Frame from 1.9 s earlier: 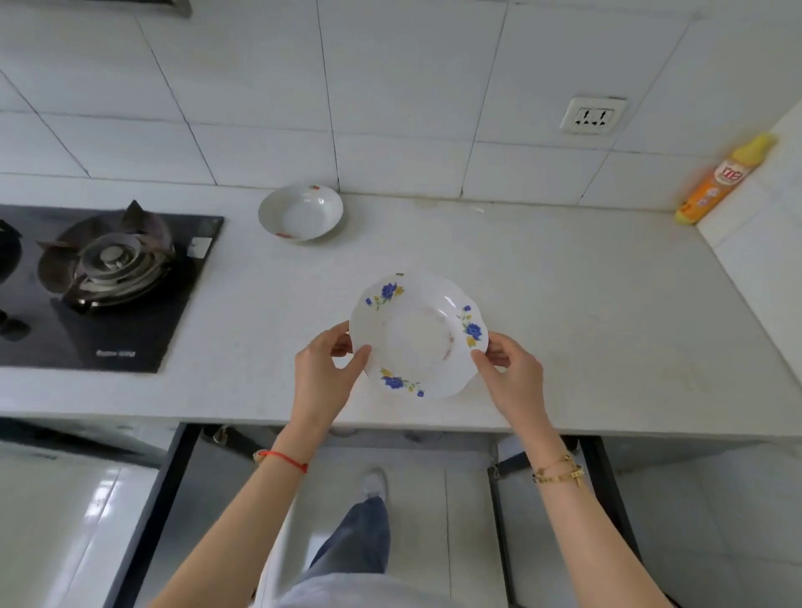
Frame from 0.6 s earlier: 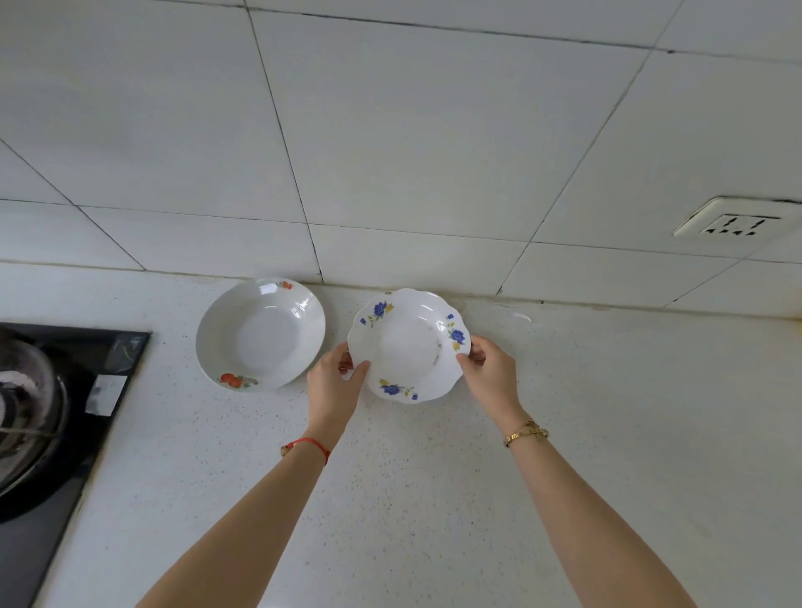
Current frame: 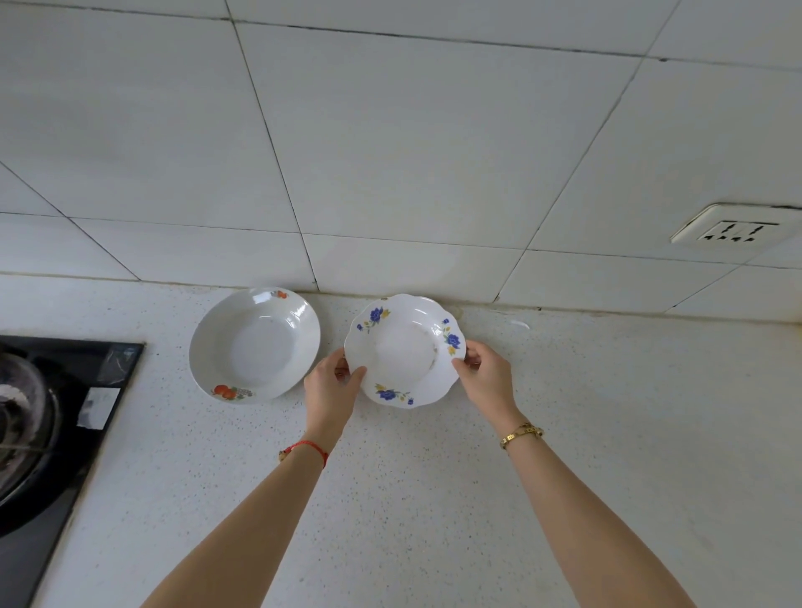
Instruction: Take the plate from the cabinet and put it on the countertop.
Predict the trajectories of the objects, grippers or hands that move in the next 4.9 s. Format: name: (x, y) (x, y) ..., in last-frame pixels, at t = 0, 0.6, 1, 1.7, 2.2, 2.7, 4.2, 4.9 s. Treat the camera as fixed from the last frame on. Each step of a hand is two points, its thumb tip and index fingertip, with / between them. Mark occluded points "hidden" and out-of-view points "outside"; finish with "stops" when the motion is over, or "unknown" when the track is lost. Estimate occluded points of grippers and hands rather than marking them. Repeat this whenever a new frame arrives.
left hand: (363, 368)/(356, 348) (360, 364)/(352, 343) (361, 364)/(353, 343) (351, 367)/(340, 348) (344, 468)/(333, 426) outside unknown
right hand: (455, 361)/(454, 349) (452, 364)/(455, 350) (451, 363)/(452, 353) (471, 371)/(478, 350) (524, 453)/(528, 416) outside unknown

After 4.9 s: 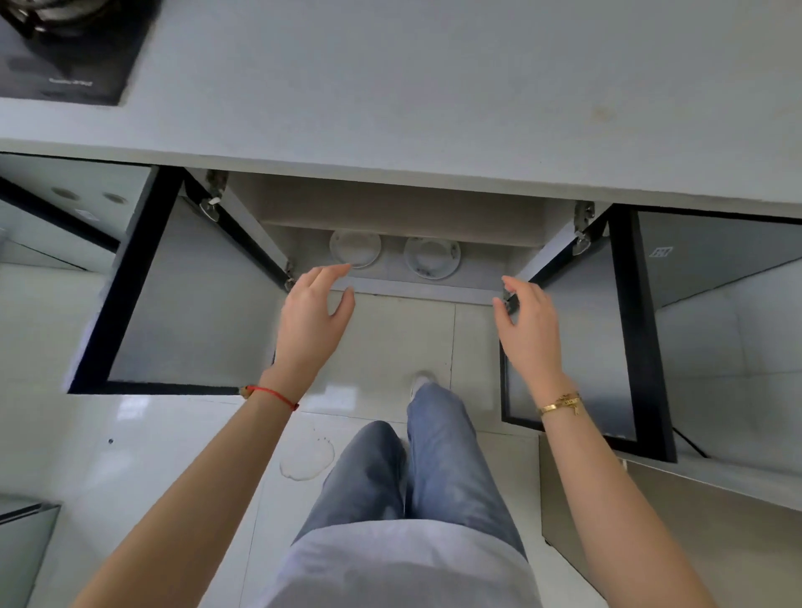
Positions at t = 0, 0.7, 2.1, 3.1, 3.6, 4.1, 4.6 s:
white plate with peach floral sprays: (432, 257) (432, 257) (428, 260) (415, 300) (412, 316) (465, 297) (553, 105)
left hand: (346, 289)/(344, 267) (392, 273)/(389, 266) (409, 263)/(407, 260) (385, 312)/(384, 302) (364, 338)/(357, 326) (376, 310)/(368, 278) (447, 137)/(439, 109)
right hand: (499, 300)/(504, 280) (456, 277)/(463, 269) (451, 266)/(453, 260) (447, 315)/(448, 302) (466, 340)/(471, 318) (547, 333)/(563, 299) (629, 161)/(641, 123)

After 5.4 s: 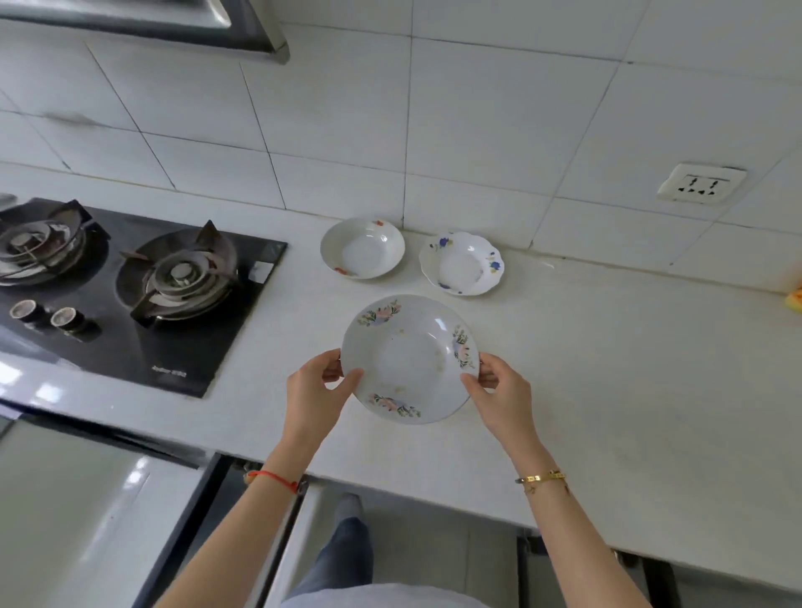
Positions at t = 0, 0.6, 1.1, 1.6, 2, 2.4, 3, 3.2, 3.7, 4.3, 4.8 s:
white plate with peach floral sprays: (410, 359) (336, 315) (317, 321) stops
left hand: (358, 370)/(354, 355) (294, 322)/(293, 313) (275, 326)/(275, 315) (273, 325)/(268, 313) (263, 317)/(261, 298) (262, 343)/(263, 317) (333, 524)/(334, 485) outside/(341, 576) outside outside outside
right hand: (464, 378)/(466, 361) (376, 329)/(377, 319) (351, 337)/(357, 327) (350, 334)/(361, 324) (373, 333)/(382, 315) (411, 368)/(420, 346) (544, 531)/(544, 492) outside/(569, 567) outside outside outside

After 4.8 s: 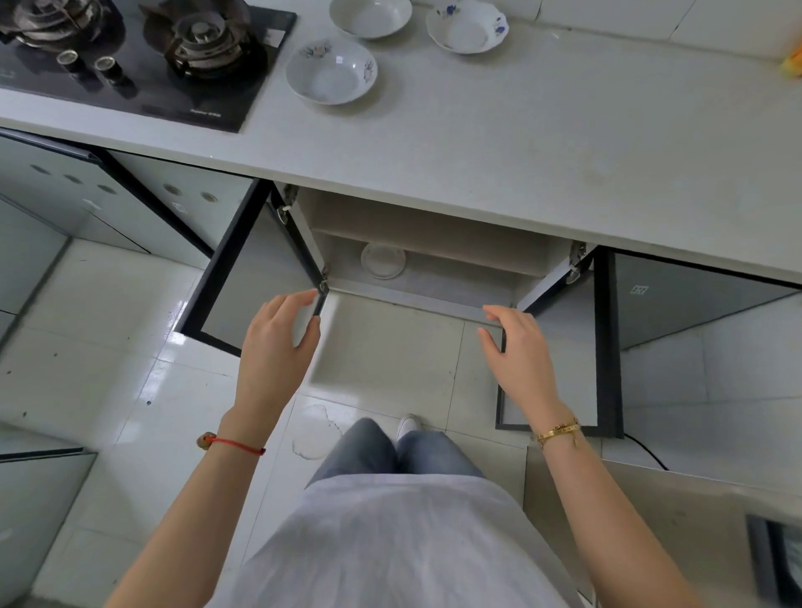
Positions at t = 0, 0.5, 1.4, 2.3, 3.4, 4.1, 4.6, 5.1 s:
cream plate with pale pink flowers: (383, 259) (383, 259) (383, 259) (380, 260) (372, 282) (368, 286) (377, 272) (378, 255)
left hand: (314, 317)/(314, 295) (341, 276)/(339, 263) (357, 268)/(353, 259) (364, 269)/(363, 263) (353, 292)/(352, 282) (334, 304)/(330, 288) (321, 291)/(324, 265) (313, 268)/(316, 238)
right hand: (483, 329)/(486, 309) (436, 282)/(439, 271) (407, 270)/(409, 265) (399, 263)/(402, 256) (394, 289)/(397, 277) (406, 300)/(410, 279) (432, 299)/(442, 268) (440, 286)/(453, 251)

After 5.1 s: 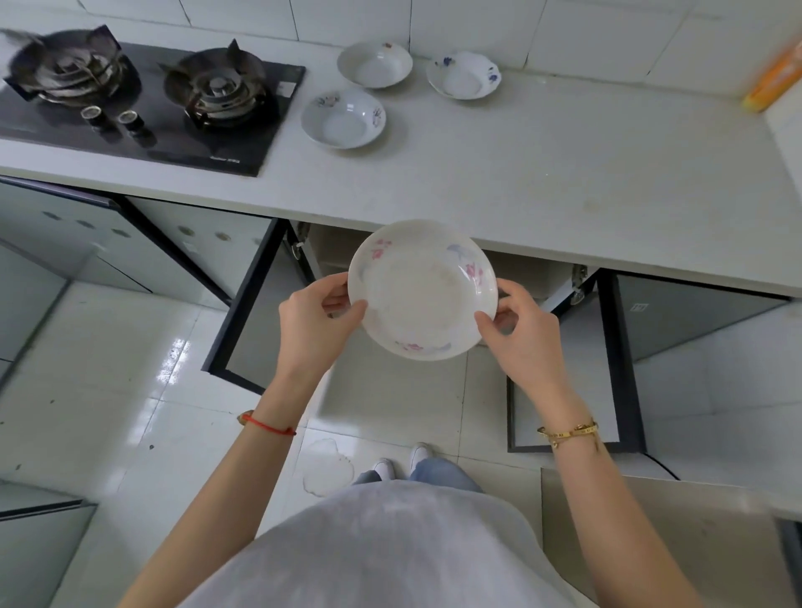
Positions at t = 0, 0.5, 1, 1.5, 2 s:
cream plate with pale pink flowers: (422, 290) (412, 256) (426, 151) (441, 103) (447, 115)
left hand: (360, 304)/(362, 276) (350, 264)/(355, 238) (378, 158)/(378, 141) (404, 112)/(401, 101) (417, 124)/(415, 115)
right hand: (477, 315)/(486, 282) (461, 284)/(474, 252) (467, 171)/(476, 147) (474, 119)/(480, 102) (477, 128)/(482, 116)

